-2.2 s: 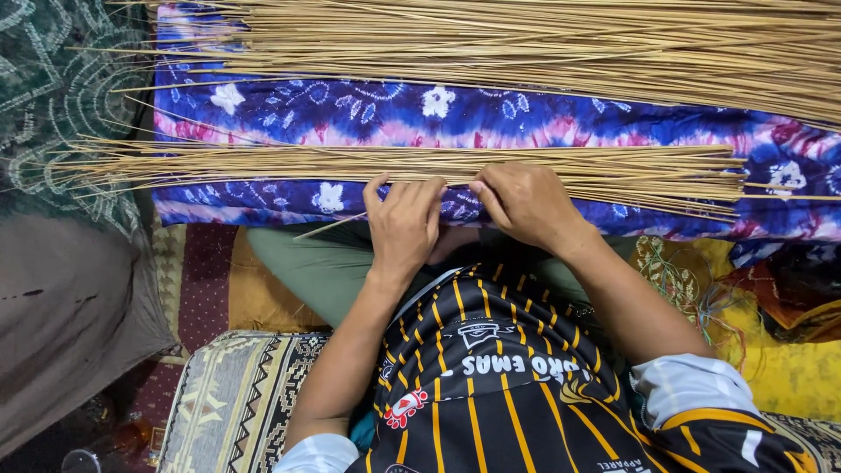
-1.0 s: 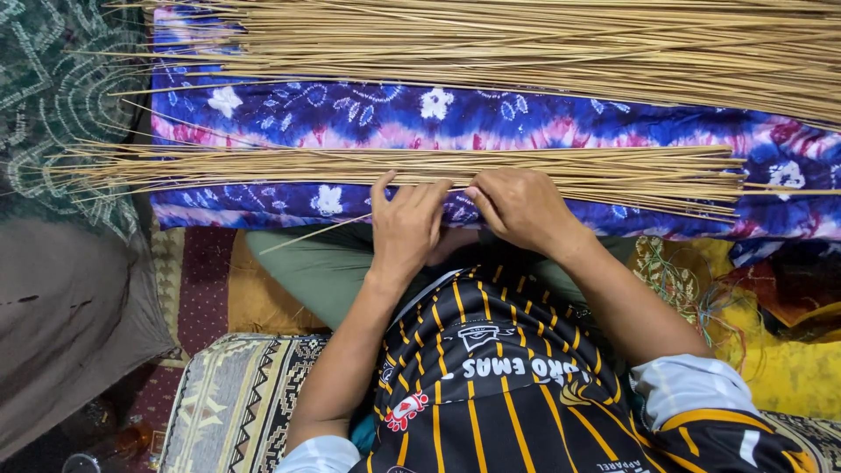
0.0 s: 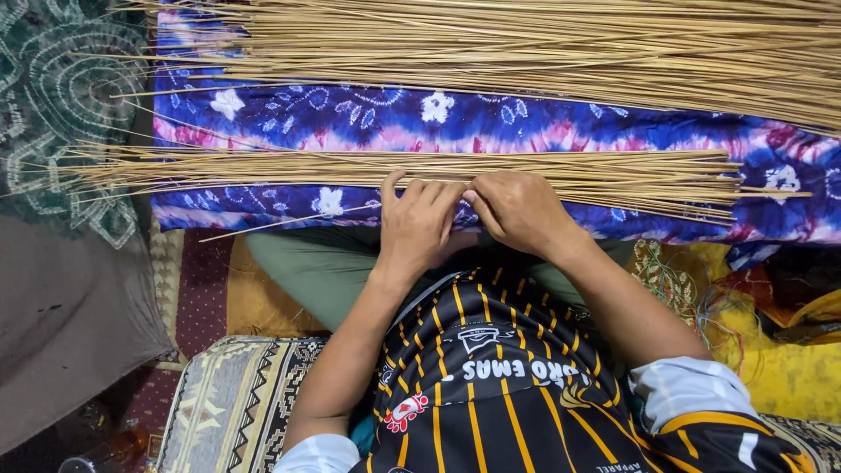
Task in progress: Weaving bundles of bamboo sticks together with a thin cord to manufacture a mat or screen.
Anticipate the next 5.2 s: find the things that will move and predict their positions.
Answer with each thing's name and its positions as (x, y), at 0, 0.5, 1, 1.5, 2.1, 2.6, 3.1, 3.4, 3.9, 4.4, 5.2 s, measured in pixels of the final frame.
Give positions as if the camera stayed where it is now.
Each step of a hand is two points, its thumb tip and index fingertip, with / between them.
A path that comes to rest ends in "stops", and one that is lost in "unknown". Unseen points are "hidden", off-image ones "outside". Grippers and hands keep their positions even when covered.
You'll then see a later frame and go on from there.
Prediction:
single thin bamboo stick: (506, 188) (486, 186) (465, 190) (440, 187) (387, 193) (333, 202) (306, 209) (297, 213) (334, 205) (364, 188) (373, 183)
left hand: (457, 201)/(465, 187) (458, 198)/(461, 186) (451, 197)/(454, 183) (437, 197)/(441, 182) (421, 185)/(420, 180) (408, 182)/(409, 174) (419, 181)/(418, 174) (456, 196)/(460, 182) (447, 194)/(456, 179) (429, 187)/(442, 168) (409, 188)/(424, 161)
right hand: (469, 196)/(478, 200) (470, 195)/(481, 202) (475, 195)/(483, 199) (486, 192)/(482, 187) (507, 183)/(508, 176) (525, 174)/(524, 168) (530, 170)/(529, 166) (514, 182)/(511, 176) (536, 178)/(537, 170) (559, 168)/(559, 157) (609, 162)/(597, 148)

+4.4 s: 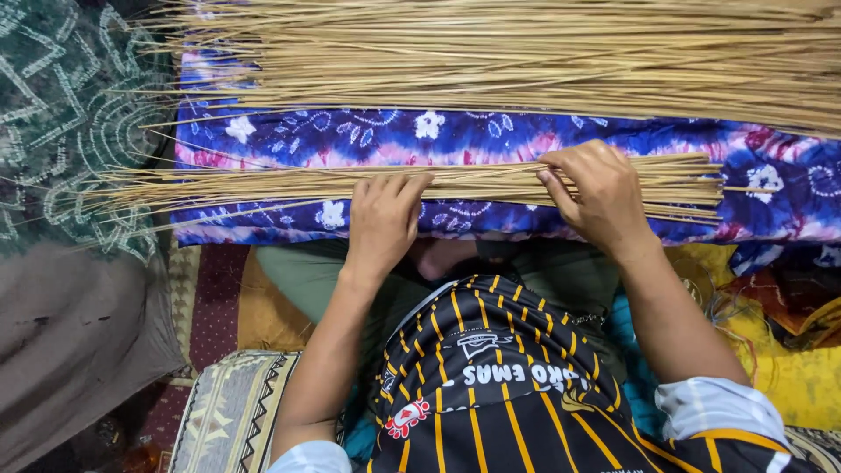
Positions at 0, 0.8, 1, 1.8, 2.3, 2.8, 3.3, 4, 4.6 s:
single thin bamboo stick: (361, 196) (370, 192) (398, 175) (508, 145) (511, 141) (512, 168) (510, 168) (508, 167) (592, 161)
left hand: (422, 193)/(433, 175) (404, 196)/(416, 170) (358, 196)/(362, 166) (267, 204)/(276, 184) (256, 194)/(269, 174) (250, 192)/(264, 175) (249, 194)/(260, 176) (250, 199)/(257, 184) (301, 202)/(314, 173)
right hand: (541, 171)/(541, 161) (590, 165)/(578, 152) (646, 158)/(638, 143) (787, 175)/(789, 156) (779, 171)/(765, 164) (778, 170)/(763, 163) (775, 169)/(761, 157) (769, 174)/(754, 162) (694, 171)/(687, 158)

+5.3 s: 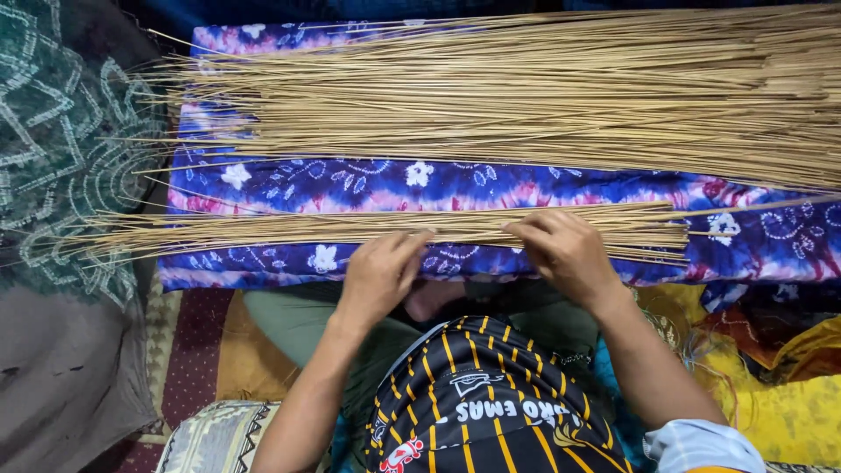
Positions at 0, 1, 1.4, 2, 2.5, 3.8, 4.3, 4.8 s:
small bundle of bamboo sticks: (399, 225) (399, 225) (399, 225) (412, 231) (433, 234) (411, 240) stops
left hand: (418, 253)/(432, 237) (417, 257)/(426, 242) (320, 244)/(332, 234) (140, 267)/(148, 250) (301, 230)/(311, 225) (377, 241)/(372, 215) stops
right hand: (528, 235)/(509, 230) (441, 242)/(431, 240) (482, 223)/(471, 215) (661, 221)/(654, 218) (586, 219)/(585, 203) (569, 241)/(570, 210) (561, 248)/(571, 213) (556, 255)/(569, 214)

